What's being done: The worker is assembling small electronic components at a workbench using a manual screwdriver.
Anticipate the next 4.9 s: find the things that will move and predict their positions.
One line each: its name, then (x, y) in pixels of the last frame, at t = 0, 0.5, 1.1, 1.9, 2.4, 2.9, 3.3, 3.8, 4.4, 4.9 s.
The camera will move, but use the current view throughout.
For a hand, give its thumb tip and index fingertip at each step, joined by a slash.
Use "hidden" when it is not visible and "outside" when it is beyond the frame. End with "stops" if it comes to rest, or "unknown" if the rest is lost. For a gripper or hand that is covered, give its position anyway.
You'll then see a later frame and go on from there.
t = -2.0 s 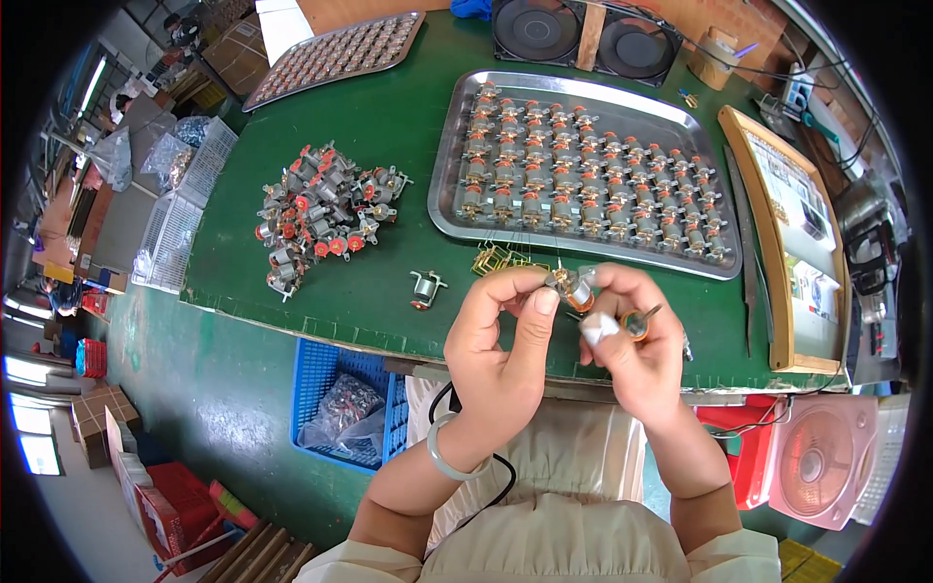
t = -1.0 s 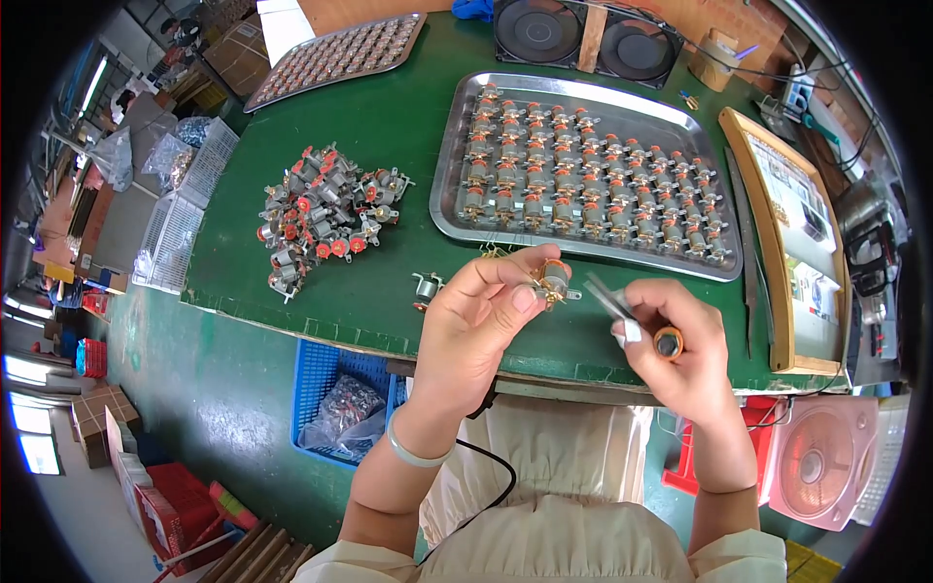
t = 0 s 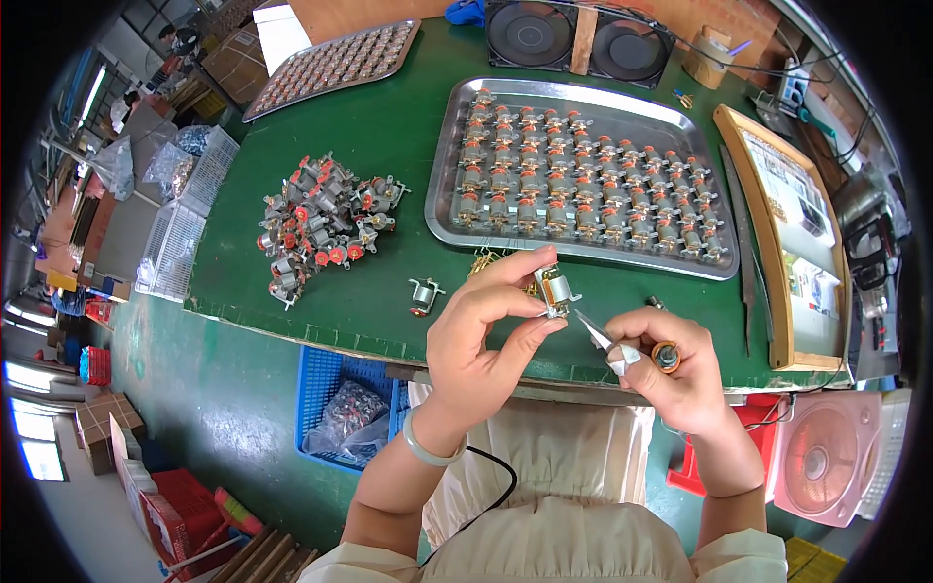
orange-handled screwdriver: (665, 356) (660, 334) (647, 145) (638, 126) (547, 253) (553, 250) (549, 288) (581, 298) (609, 264) (637, 283)
metal tweezers: (599, 337) (597, 328) (621, 335) stops
grey cylindrical component with orange cap: (555, 290) (555, 291) (619, 130) (605, 127) (597, 125) stops
grey cylindrical component with orange cap: (423, 296) (423, 296) (423, 296) (430, 304) (478, 276) (480, 259) (500, 270) (442, 259) (524, 283) (514, 282)
small brass coil frame: hidden hidden hidden hidden hidden hidden hidden (540, 278) (556, 271) (573, 266)
left hand: (560, 320)/(540, 300) (563, 321)/(536, 301) (548, 303)/(512, 271) (427, 330)/(439, 280) (494, 301)/(472, 256) (484, 283)/(470, 237) (489, 280)/(485, 246) (429, 267)/(425, 247) (512, 290)/(511, 273) (500, 289)/(492, 272)
right hand: (620, 360)/(610, 343) (631, 334)/(627, 296) (655, 156)/(641, 132) (614, 129)/(606, 106) (495, 279)/(492, 264) (516, 260)/(509, 233) (526, 284)/(533, 259) (568, 299)/(550, 247) (578, 284)/(567, 217) (596, 291)/(591, 219)

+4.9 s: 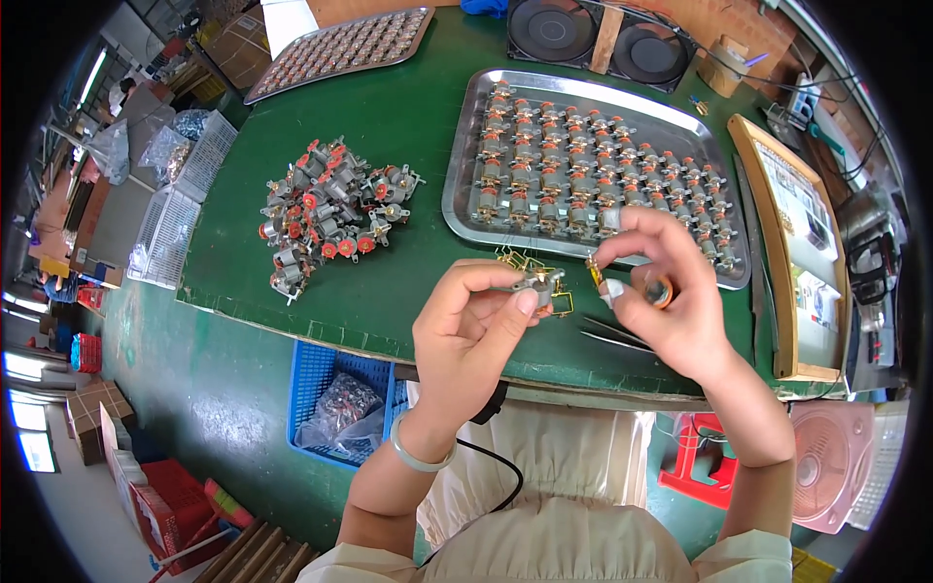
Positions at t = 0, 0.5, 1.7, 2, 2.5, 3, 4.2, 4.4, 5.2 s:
orange-handled screwdriver: (657, 291) (642, 290) (598, 332) (593, 337) (589, 335) (589, 344) (645, 278) (655, 281) (643, 283)
grey cylindrical component with orange cap: (538, 287) (564, 301) (517, 259) (518, 263) (517, 274) (527, 276) (585, 338) stops
small brass coil frame: (595, 271) (577, 297) (528, 270) (530, 272) (531, 282) (539, 285) hidden hidden hidden
left hand: (522, 293)/(513, 275) (547, 299)/(542, 280) (500, 271)/(499, 228) (499, 278)/(491, 230) (503, 296)/(484, 239) (509, 296)/(490, 241) (574, 352)/(584, 318) (579, 351)/(588, 319) (581, 349)/(588, 317)
right hand: (615, 297)/(616, 225) (594, 307)/(587, 245) (594, 347)/(602, 301) (619, 337)/(590, 328) (622, 335)/(591, 332) (624, 316)/(577, 356) (648, 287)/(655, 213) (650, 276)/(661, 209) (653, 269)/(658, 209)

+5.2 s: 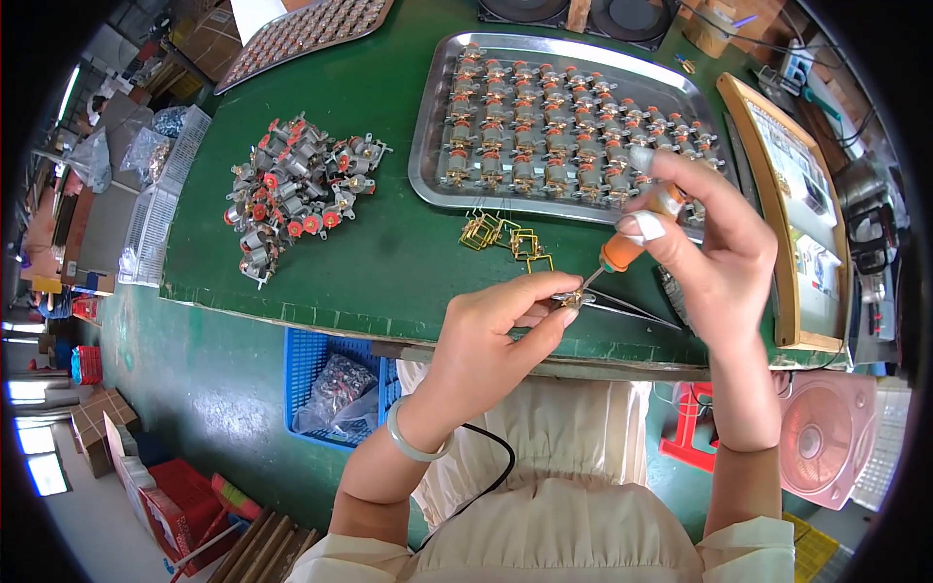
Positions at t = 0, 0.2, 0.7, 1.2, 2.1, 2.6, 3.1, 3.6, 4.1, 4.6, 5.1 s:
orange-handled screwdriver: (630, 240) (620, 232) (639, 259) (657, 287) (686, 293) (653, 323) (606, 308) (605, 345) (645, 318) (650, 333) (652, 321)
grey cylindrical component with orange cap: (573, 297) (568, 298) (571, 299) (579, 290) (593, 293) (549, 245) (535, 235) (544, 241) (576, 275) (577, 287) (580, 280)
small brass coil frame: hidden hidden hidden (568, 292) (582, 292) (560, 242) (545, 230) (533, 250) (564, 268) (566, 287) (571, 278)
left hand: (566, 316)/(573, 281) (565, 315)/(570, 281) (562, 318)/(570, 279) (547, 270)/(573, 247) (580, 306)/(586, 248) (529, 256)/(533, 208) (522, 247)/(515, 197) (514, 252)/(522, 201) (538, 272)/(557, 241) (546, 289)/(551, 263) (555, 288)/(549, 264)
right hand: (641, 224)/(643, 158) (649, 238)/(633, 155) (634, 231)/(680, 246) (620, 284)/(606, 264) (684, 263)/(652, 254) (649, 337)/(655, 290) (614, 325)/(610, 278) (626, 321)/(596, 306) (584, 309)/(593, 261) (597, 328)/(590, 287) (599, 315)/(590, 284)

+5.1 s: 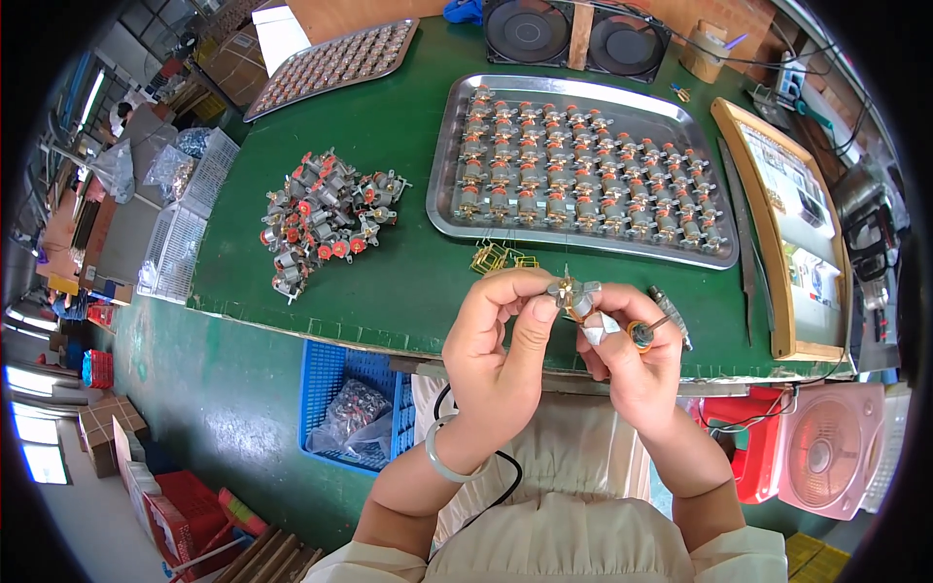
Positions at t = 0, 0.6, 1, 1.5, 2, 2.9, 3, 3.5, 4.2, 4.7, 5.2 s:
orange-handled screwdriver: (640, 334) (646, 328) (641, 345) (646, 356) (660, 337) (638, 330) (629, 317) (650, 122) (547, 186) (372, 226) (361, 271)
metal tweezers: hidden hidden (597, 321) (599, 309) (592, 329) (612, 325) (615, 324) (625, 322) (625, 322) (625, 322) hidden
grey cylindrical component with orange cap: (573, 299) (577, 301) (549, 272) (563, 276) (559, 287) (574, 281) (572, 273) (629, 122) hidden hidden hidden
small brass coil frame: (566, 297) (568, 297) (546, 275) (558, 274) (552, 286) (562, 282) (562, 271) hidden hidden hidden hidden
left hand: (550, 305)/(545, 285) (548, 303)/(548, 282) (521, 280)/(527, 270) (551, 295)/(546, 280) (551, 311)/(538, 287) unknown
right hand: (592, 330)/(583, 303) (604, 328)/(587, 303) (621, 341)/(624, 316) (614, 336)/(613, 305) (613, 340)/(602, 328) (617, 316)/(616, 283) (619, 302)/(612, 274) (661, 129)/(644, 112) (525, 191)/(510, 176) (378, 240)/(368, 207) (375, 254)/(367, 241)

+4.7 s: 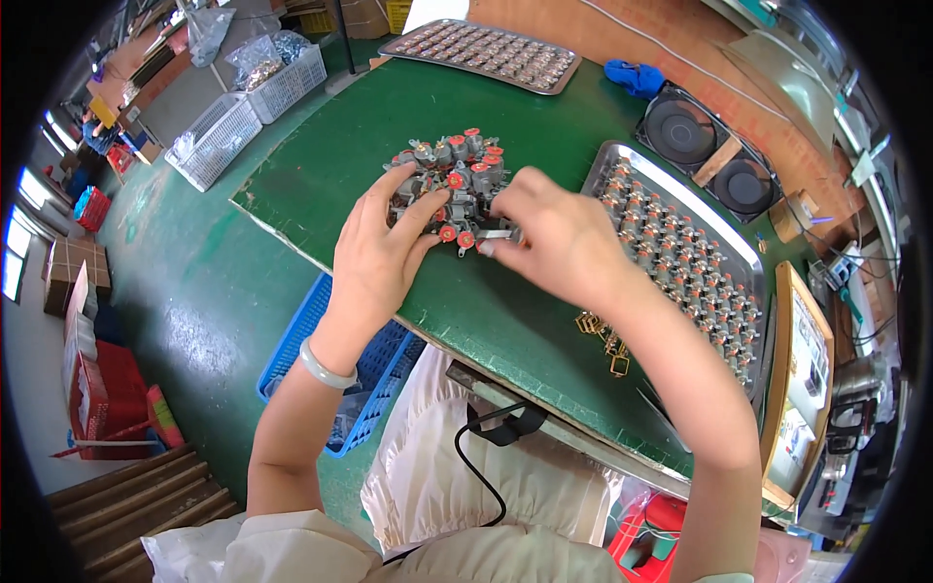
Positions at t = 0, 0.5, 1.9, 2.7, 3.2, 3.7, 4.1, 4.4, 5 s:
orange-handled screwdriver: (503, 233) (463, 266) hidden hidden (556, 344) (629, 424) (633, 422) (619, 419) (632, 415)
grey cylindrical component with orange cap: hidden hidden hidden hidden (508, 314) (592, 391) (600, 394) stops
chain of grey and orange components: (459, 230) (459, 222) (465, 296) (464, 285) (501, 273) (535, 358) (552, 359) (565, 370) (559, 359)
left hand: (428, 239)/(441, 193) (408, 198)/(409, 169) (409, 292)/(419, 264) (418, 212)/(433, 189) (440, 245)/(492, 204) (494, 289)/(504, 284) (499, 339)/(531, 315) (551, 393)/(569, 331) (562, 387)/(575, 361)
right hand: (501, 248)/(508, 214) (485, 258)/(484, 242) (435, 249)/(471, 245) (440, 230)/(462, 239) (522, 341)/(532, 312) (611, 408)/(613, 380) (616, 420)/(625, 383) (597, 415)/(619, 383) (616, 407)/(620, 385)

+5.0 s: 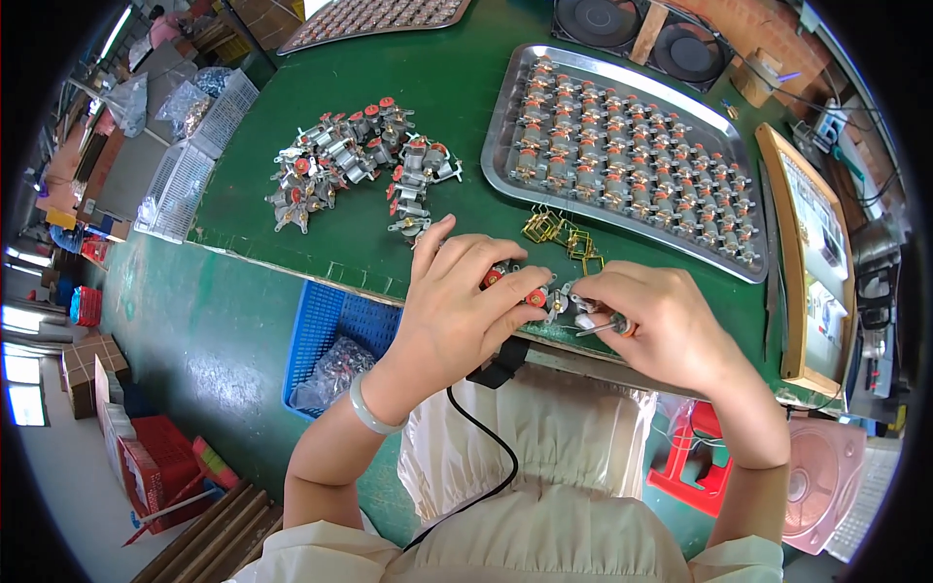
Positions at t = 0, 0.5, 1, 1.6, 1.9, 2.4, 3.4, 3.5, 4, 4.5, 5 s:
orange-handled screwdriver: (620, 324) (681, 332) (657, 358) (664, 335) (681, 325) (697, 324) (564, 267) (591, 257) (675, 224) (655, 310) (709, 297)
metal tweezers: hidden hidden hidden hidden (648, 300) (672, 305) (674, 358) stops
grey cylindrical component with orange cap: (582, 305) (596, 312) (600, 310) (599, 315) (561, 279) (586, 294) (463, 259) (453, 262) (476, 264) (538, 281) (623, 309)
chain of grey and orange components: (510, 281) (469, 272) stops
small brass coil frame: hidden (594, 267) (594, 267) (594, 267) (594, 267) (594, 267) (594, 267) (594, 267) (594, 267) (634, 281) (644, 297)
left hand: (532, 311)/(536, 279) (579, 332)/(587, 292) (586, 330)/(592, 285) (580, 321)/(592, 290) (562, 304)/(550, 254) (564, 290)/(573, 269) (425, 265)/(439, 242) (420, 268)/(433, 242) (440, 268)/(451, 241) (508, 281)/(511, 258) (604, 306)/(602, 286)
right hand: (600, 319)/(595, 293) (621, 338)/(612, 296) (627, 318)/(629, 290) (623, 338)/(628, 311) (662, 324)/(669, 288) (678, 315)/(689, 296) (572, 259)/(567, 244) (582, 251)/(578, 238) (634, 236)/(646, 239) (652, 299)/(640, 253) (671, 302)/(665, 241)

